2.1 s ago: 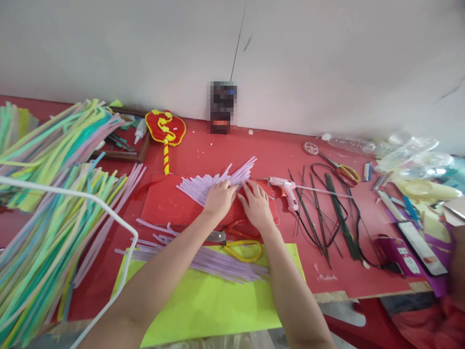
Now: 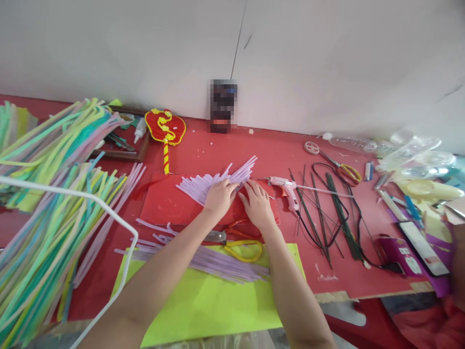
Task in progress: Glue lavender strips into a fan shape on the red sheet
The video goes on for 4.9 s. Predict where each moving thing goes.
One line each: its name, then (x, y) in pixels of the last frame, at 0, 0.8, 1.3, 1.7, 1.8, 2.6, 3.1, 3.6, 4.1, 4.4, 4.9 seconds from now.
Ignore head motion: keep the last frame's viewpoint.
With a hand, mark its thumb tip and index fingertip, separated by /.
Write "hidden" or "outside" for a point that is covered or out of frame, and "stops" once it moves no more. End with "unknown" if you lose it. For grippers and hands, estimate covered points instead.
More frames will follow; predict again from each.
pink hot glue gun: (288, 187) (288, 187) (287, 185) (286, 185) (287, 185) (269, 180) stops
right hand: (241, 194)/(242, 183) (244, 193)/(244, 181) (288, 190)/(293, 191) (281, 192)/(292, 192) (281, 193)/(291, 192) (268, 190)/(276, 185) (267, 190)/(273, 185) (267, 191)/(274, 186) (268, 190)/(275, 186) stops

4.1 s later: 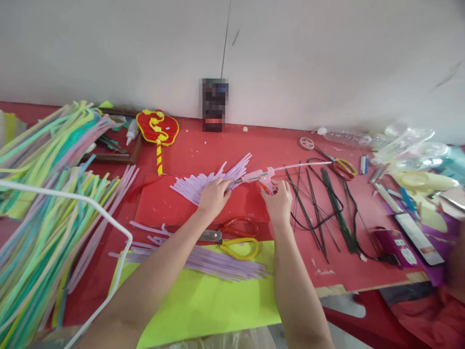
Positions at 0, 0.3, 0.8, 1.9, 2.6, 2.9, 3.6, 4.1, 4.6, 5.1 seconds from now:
pink hot glue gun: (262, 177) (263, 178) (264, 177) (266, 177) (274, 177) (282, 181) (283, 185) stops
right hand: (263, 187)/(269, 183) (263, 187)/(270, 183) (265, 188)/(272, 184) (266, 187)/(272, 183) (272, 187)/(281, 184) (280, 190)/(289, 186) (246, 192)/(239, 186) (245, 192)/(239, 184) stops

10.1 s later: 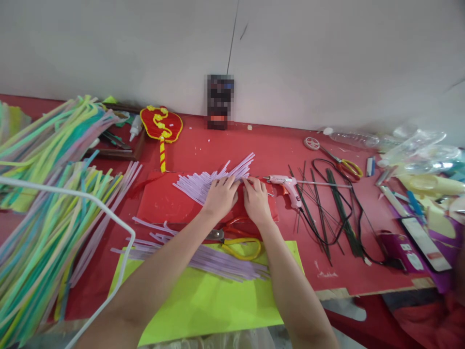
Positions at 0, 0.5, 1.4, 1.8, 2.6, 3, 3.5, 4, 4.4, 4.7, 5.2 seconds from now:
pink hot glue gun: (288, 185) (288, 185) (288, 185) (288, 185) (288, 185) (288, 185) (287, 183) (293, 179) (276, 176) (271, 177) (258, 181)
left hand: (235, 191)/(240, 183) (236, 192)/(241, 183) (235, 192)/(241, 181) (233, 190)/(236, 176) (232, 189)/(236, 179) (225, 185)/(234, 178) (205, 162)/(210, 156) (206, 163)/(208, 170) (209, 185)/(210, 191) (198, 198)/(201, 199) (208, 216)/(208, 211)
right hand: (247, 190)/(242, 178) (247, 190)/(241, 177) (248, 191)/(243, 177) (249, 192)/(243, 181) (247, 193)/(242, 180) (265, 189)/(257, 180) (287, 189)/(296, 191) (287, 190)/(297, 189) (267, 186)/(280, 182) (262, 187)/(275, 180) (250, 195)/(261, 185)

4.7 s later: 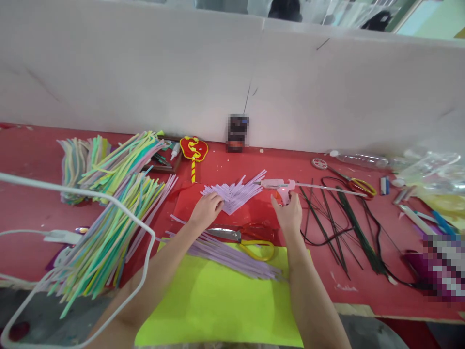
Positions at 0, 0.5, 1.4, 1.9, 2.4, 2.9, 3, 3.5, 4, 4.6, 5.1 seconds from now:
pink hot glue gun: (282, 188) (271, 193) (280, 201) (280, 202) (289, 205) (295, 204) stops
left hand: (221, 203)/(223, 205) (228, 218)/(229, 215) (229, 214)/(231, 200) (236, 222)/(234, 223) (221, 204)/(221, 204) (223, 207)/(228, 202) (226, 207)/(231, 203) (261, 185)/(262, 185) (260, 188)/(261, 187) (262, 192)/(261, 189) (259, 189)/(261, 189)
right hand: (274, 196)/(286, 192) (264, 204)/(274, 197) (281, 210)/(286, 201) (283, 209)/(287, 200) (299, 211)/(296, 199) (268, 204)/(261, 196) (268, 204)/(262, 196) (276, 203)/(268, 195) (270, 203)/(263, 198) stops

